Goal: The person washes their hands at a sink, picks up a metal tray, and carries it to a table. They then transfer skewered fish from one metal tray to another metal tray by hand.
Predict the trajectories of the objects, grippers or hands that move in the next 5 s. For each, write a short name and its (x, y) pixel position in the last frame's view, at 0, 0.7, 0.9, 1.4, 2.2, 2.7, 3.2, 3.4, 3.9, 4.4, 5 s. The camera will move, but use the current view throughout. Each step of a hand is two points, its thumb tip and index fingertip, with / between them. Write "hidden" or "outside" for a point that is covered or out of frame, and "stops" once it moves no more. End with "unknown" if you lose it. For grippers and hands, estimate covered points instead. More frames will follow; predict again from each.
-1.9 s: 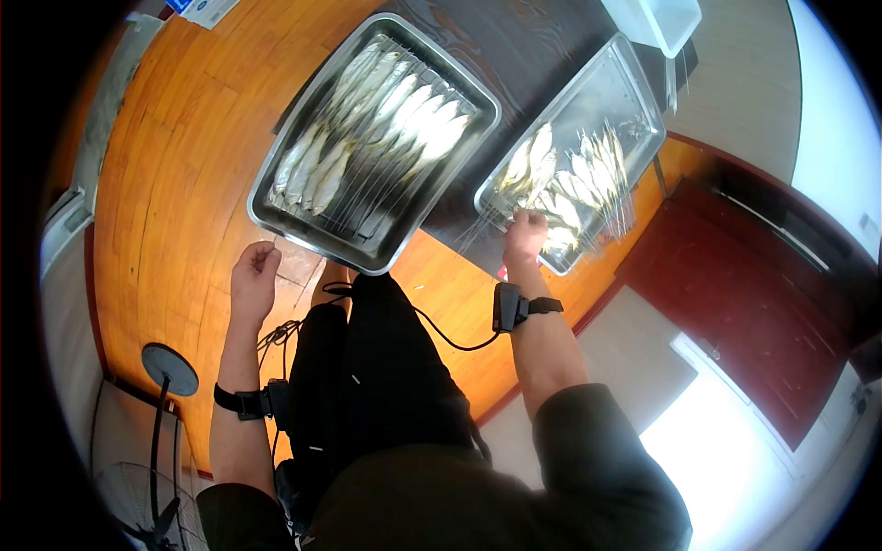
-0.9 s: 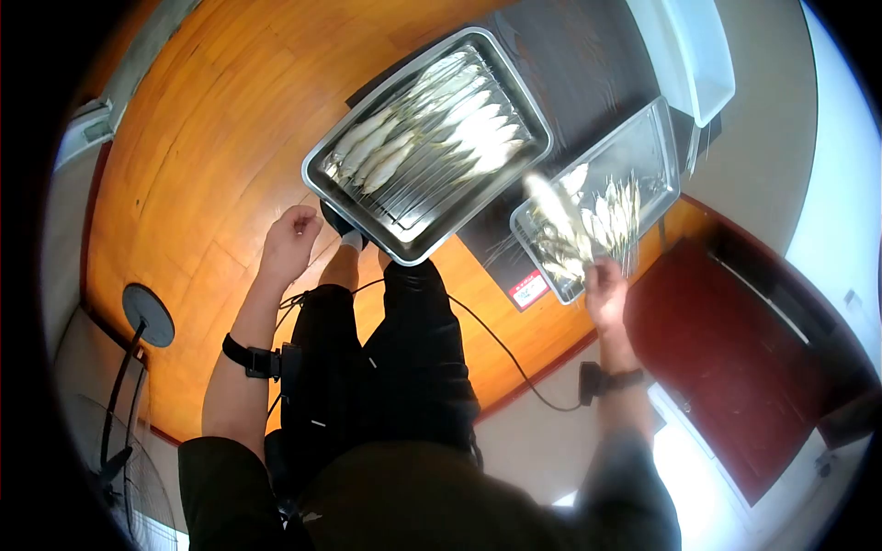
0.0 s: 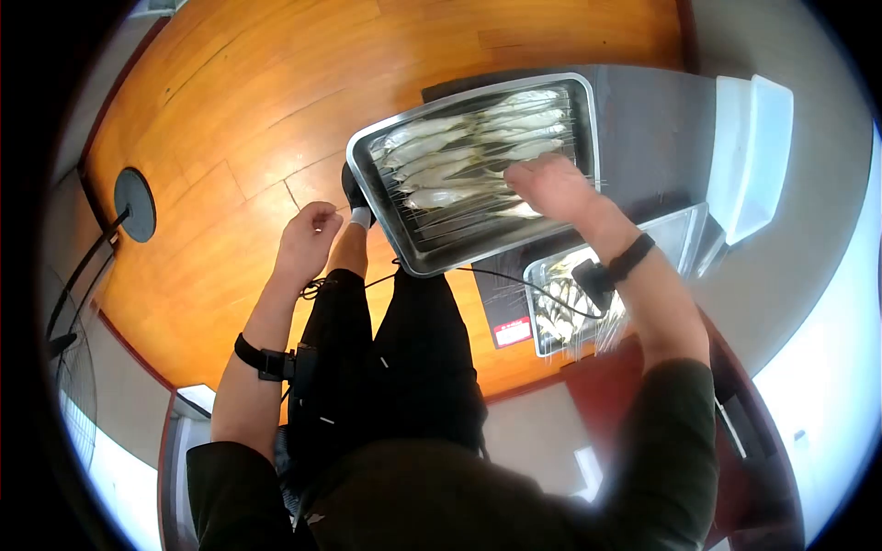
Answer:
skewered fish: (440, 198) (453, 213) (450, 213) (443, 205) stops
pair of skewered fish: (600, 267) (600, 267) (600, 267) (600, 267) (600, 267) (600, 267) (600, 272) (600, 270) (601, 273) (624, 284) (464, 251)
left hand: (337, 215)/(331, 209) (352, 212)/(346, 209) (353, 210)/(347, 206) (352, 212)/(345, 207) (371, 208)/(366, 201) (368, 207)/(364, 200) (368, 208)/(365, 199) (369, 208)/(364, 200) (369, 207)/(365, 198) (366, 206)/(359, 196) (351, 211)/(344, 204)
right hand: (520, 181)/(520, 177) (521, 188)/(523, 183) (507, 197)/(513, 194) (494, 194)/(502, 190) (546, 272)/(547, 286) (558, 290)/(552, 288) (552, 273)/(544, 283) (550, 269)/(542, 277) (556, 283)/(549, 284) (575, 317)/(569, 316) (536, 259)/(542, 257)

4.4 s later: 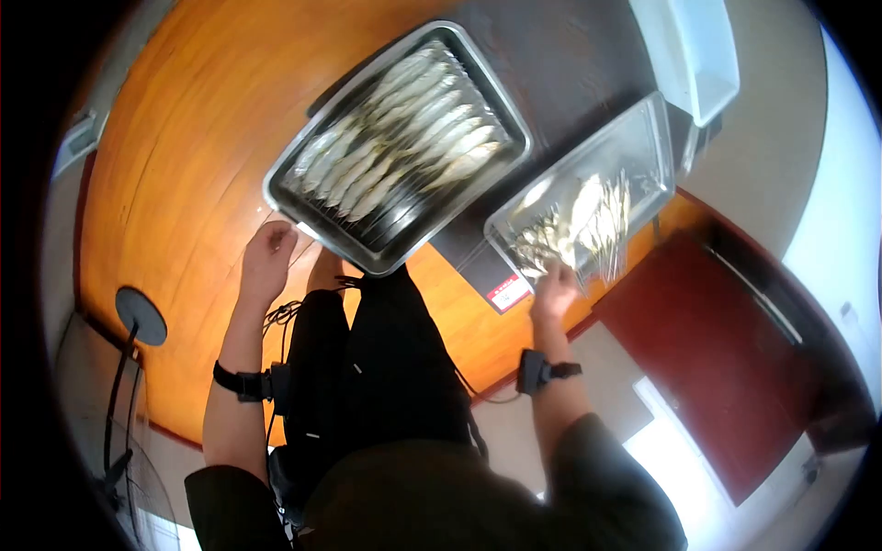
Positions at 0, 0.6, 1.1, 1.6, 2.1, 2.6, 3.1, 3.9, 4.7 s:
pair of skewered fish: (586, 204) (393, 234) (387, 217) (389, 216) (387, 216) (390, 216) (389, 220) (385, 220) (379, 216)
left hand: (292, 231)/(288, 225) (284, 241)/(280, 237) (286, 245)/(283, 242) (286, 241)/(284, 238) (288, 237)/(286, 235) (288, 237)/(286, 235) (287, 240)/(285, 237) (294, 242)/(291, 240) (295, 248)/(293, 245)
right hand: (554, 258)/(548, 259) (469, 213)/(477, 209) (430, 167)/(441, 156) (426, 162)/(432, 149) (441, 172)/(435, 163) (442, 179)/(440, 176) (446, 188)/(437, 182) (440, 190)/(432, 185) (428, 182)/(434, 177)

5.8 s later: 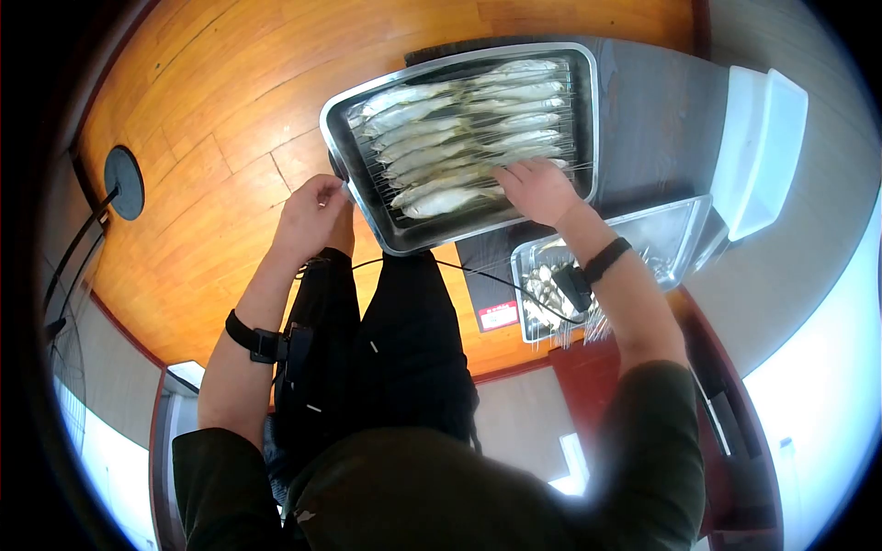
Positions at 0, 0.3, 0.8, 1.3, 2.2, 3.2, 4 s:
right hand: (510, 185)/(498, 172) (504, 173)/(496, 163) (508, 190)/(503, 185) (504, 190)/(501, 185) (509, 201)/(499, 193) (500, 211)/(499, 204) (492, 188)/(486, 179)

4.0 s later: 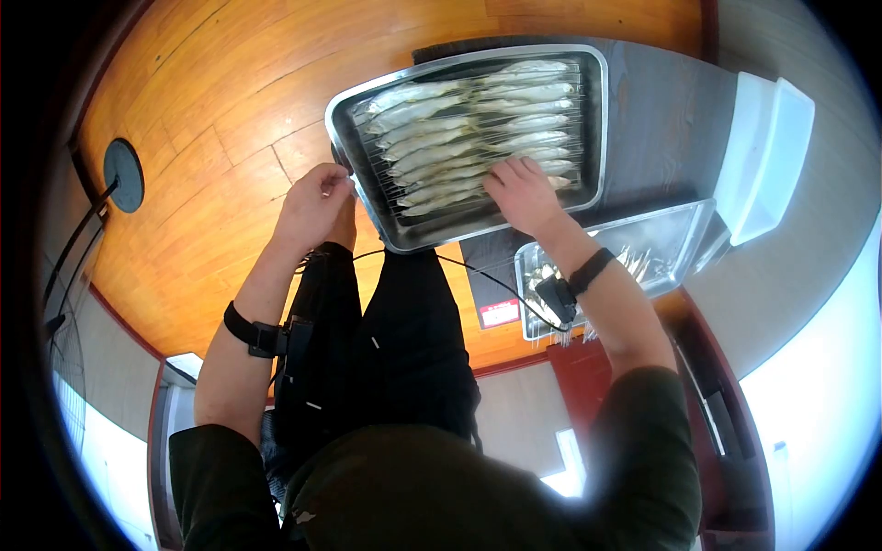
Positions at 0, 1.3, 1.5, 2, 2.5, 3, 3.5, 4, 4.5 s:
skewered fish: hidden (576, 239) (578, 243) (593, 239) (442, 223) (443, 210) (437, 211) (452, 209) (452, 209)
left hand: (347, 180)/(345, 173) (350, 181)/(345, 170) (347, 182)/(342, 171) (330, 178)/(326, 168) (322, 180)/(317, 171) (328, 180)/(326, 172) (327, 182)/(322, 174) (329, 176)/(326, 166) (364, 184)/(359, 173)
right hand: (499, 188)/(492, 179) (545, 251)/(543, 250) (548, 257)/(544, 252) (573, 286)/(572, 281) (505, 221)/(497, 218) (494, 196)/(495, 192) (465, 206)/(471, 203) (486, 252)/(490, 254) (533, 337)/(544, 338)

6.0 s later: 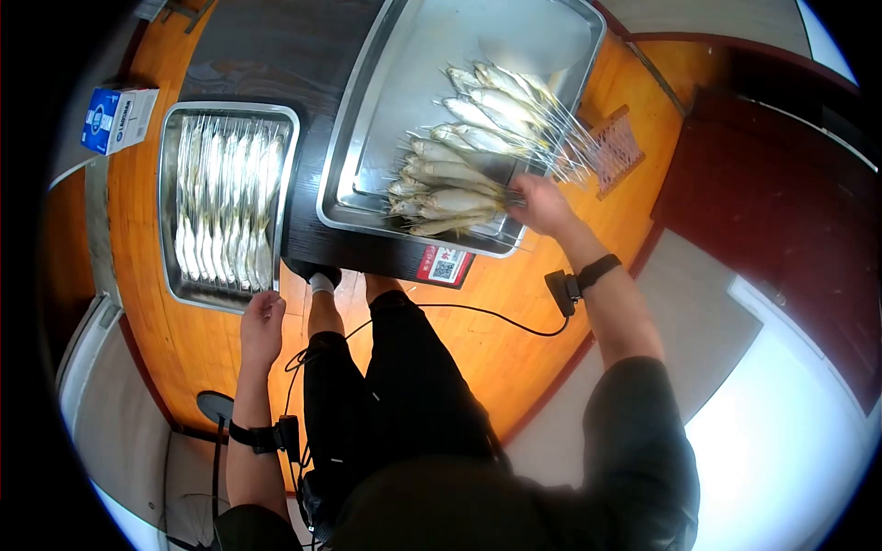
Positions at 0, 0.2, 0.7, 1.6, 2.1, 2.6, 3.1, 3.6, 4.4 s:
bunch of skewered fish: (449, 174) (450, 179) (453, 171) (508, 211) (292, 171) (274, 161) (281, 163) (282, 163) (288, 170)
bunch of yellow-tailed skewered fish: (459, 201) (457, 204) (455, 191) (476, 226) (248, 179) (240, 163) (245, 164) (240, 164) (226, 164)
left hand: (279, 299)/(277, 293) (282, 297)/(279, 291) (287, 293)/(284, 287) (280, 292)/(277, 285) (228, 279)/(241, 282) (223, 242)/(238, 240) (229, 241)/(234, 248) (229, 239)/(231, 246) (211, 246)/(212, 253)
right hand: (513, 206)/(515, 185) (511, 203)/(511, 187) (514, 204)/(515, 193) (518, 274)/(520, 272) (245, 250)/(251, 250) (225, 219)/(228, 224) (245, 220)/(247, 220) (251, 218)/(248, 219) (264, 223)/(261, 226)

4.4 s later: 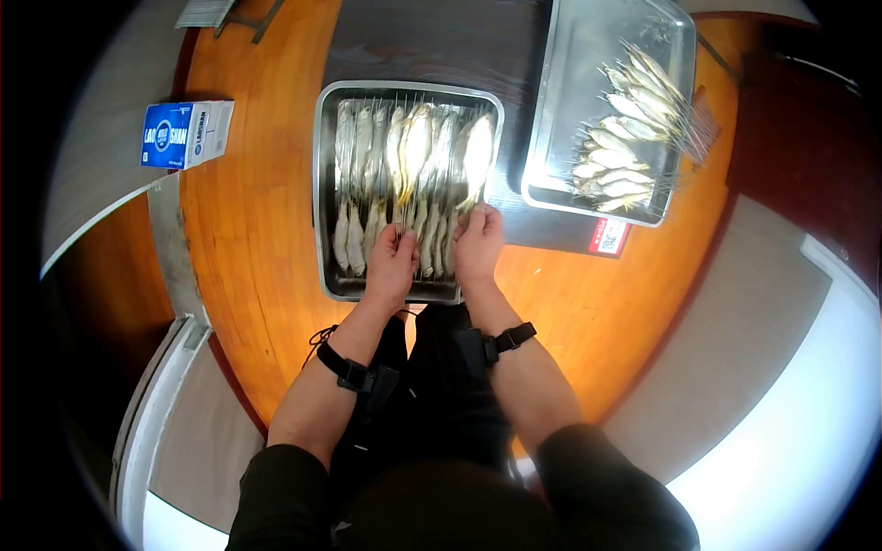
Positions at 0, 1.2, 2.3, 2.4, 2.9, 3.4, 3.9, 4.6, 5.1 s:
bunch of skewered fish: (477, 154) (492, 158) (458, 152) (461, 152) (480, 161) (468, 154) (467, 154) (457, 151) (455, 150)
bunch of yellow-tailed skewered fish: (409, 147) (400, 152) (384, 151) (382, 149) (383, 150) (387, 147) (387, 147) (378, 146) (375, 147)
left hand: (414, 229)/(414, 236) (408, 231)/(410, 239) (396, 231)/(397, 238) (395, 230)/(396, 237) (394, 230)/(396, 237) (396, 228)/(397, 233) (398, 228)/(397, 235) (390, 229)/(391, 234) (384, 227)/(386, 233)
right hand: (478, 202)/(472, 206) (467, 200)/(470, 205) (459, 213)/(467, 203) (461, 212)/(468, 204) (457, 207)/(460, 212) (448, 201)/(451, 203) (461, 198)/(461, 203) (434, 199)/(447, 189) (433, 197)/(443, 189)

